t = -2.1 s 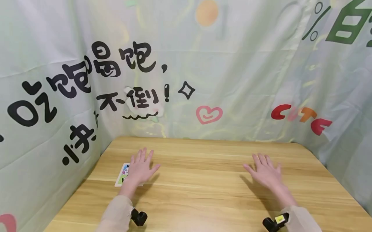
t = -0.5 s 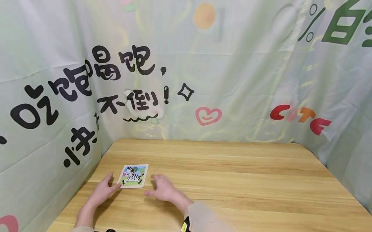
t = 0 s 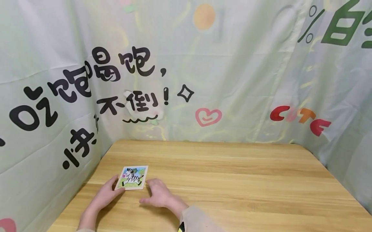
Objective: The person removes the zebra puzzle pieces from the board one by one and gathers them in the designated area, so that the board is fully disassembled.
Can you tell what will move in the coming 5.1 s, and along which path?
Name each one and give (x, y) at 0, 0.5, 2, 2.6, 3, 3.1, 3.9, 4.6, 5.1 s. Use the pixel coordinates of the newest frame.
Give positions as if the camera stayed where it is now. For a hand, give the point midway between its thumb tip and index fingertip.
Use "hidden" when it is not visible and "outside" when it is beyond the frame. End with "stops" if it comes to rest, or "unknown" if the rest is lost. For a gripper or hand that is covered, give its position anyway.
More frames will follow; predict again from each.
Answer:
square wooden zebra puzzle board: (132, 178) (133, 178) (167, 180) (184, 183) (195, 185) (198, 186) (207, 190) stops
blue puzzle piece with zebra face: (128, 171) (128, 171) (160, 174) (176, 176) (188, 178) (190, 179) (199, 182) stops
puzzle piece with zebra mane and dark green foliage: (134, 171) (135, 171) (166, 173) (183, 175) (195, 177) (197, 178) (206, 181) stops
puzzle piece with sky and light green tree: (141, 172) (142, 171) (174, 175) (191, 177) (203, 179) (205, 179) (214, 183) hidden hidden
puzzle piece with pink zebra muzzle: (126, 177) (126, 177) (159, 180) (176, 182) (187, 184) (190, 185) (198, 188) stops
left hand: (123, 182) (126, 182) (158, 188) (176, 192) (187, 197) (190, 198) (199, 202) (202, 213) (203, 214)
right hand: (145, 192) (142, 193) (181, 193) (200, 197) (213, 202) (215, 203) (226, 198) (201, 180) (199, 182)

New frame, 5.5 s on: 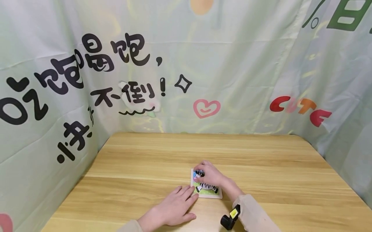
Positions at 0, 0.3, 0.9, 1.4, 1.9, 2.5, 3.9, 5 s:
blue puzzle piece with zebra face: (197, 174) (197, 174) (197, 173) (197, 173) (197, 172) (220, 168) (231, 166) (232, 166)
right hand: (197, 176) (197, 177) (197, 177) (197, 177) (198, 173) (223, 166) (236, 164) (213, 166)

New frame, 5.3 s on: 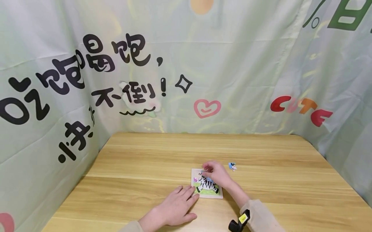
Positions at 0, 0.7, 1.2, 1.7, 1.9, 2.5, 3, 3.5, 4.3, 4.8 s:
puzzle piece with zebra mane and dark green foliage: (205, 174) (205, 174) (205, 173) (205, 173) (205, 172) (206, 168) (223, 165) (242, 165) stops
right hand: (205, 172) (203, 177) (203, 178) (204, 176) (205, 174) (209, 168) (227, 164) (247, 164) (249, 166) (249, 166)

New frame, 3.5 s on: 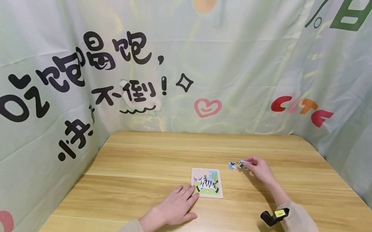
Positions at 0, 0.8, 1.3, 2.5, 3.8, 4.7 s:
right hand: (247, 163) (249, 165) (249, 166) (219, 171) (217, 176) (219, 173)

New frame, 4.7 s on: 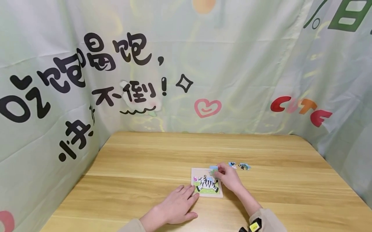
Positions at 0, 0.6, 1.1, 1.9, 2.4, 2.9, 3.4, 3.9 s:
puzzle piece with sky and light green tree: (214, 171) (226, 170) (255, 168) stops
right hand: (219, 173) (233, 169) (262, 168) (266, 168) (264, 168) (263, 169) (253, 165) (224, 167)

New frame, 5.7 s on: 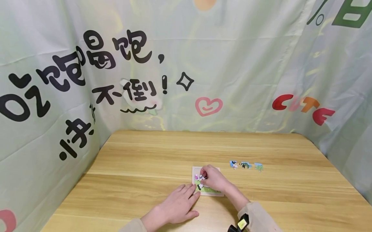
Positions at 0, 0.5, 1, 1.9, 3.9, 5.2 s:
puzzle piece with pink zebra muzzle: (199, 179) (198, 178) (198, 178) (220, 173) (235, 173) (236, 174)
right hand: (204, 181) (204, 179) (204, 179) (224, 174) (239, 172) (211, 182)

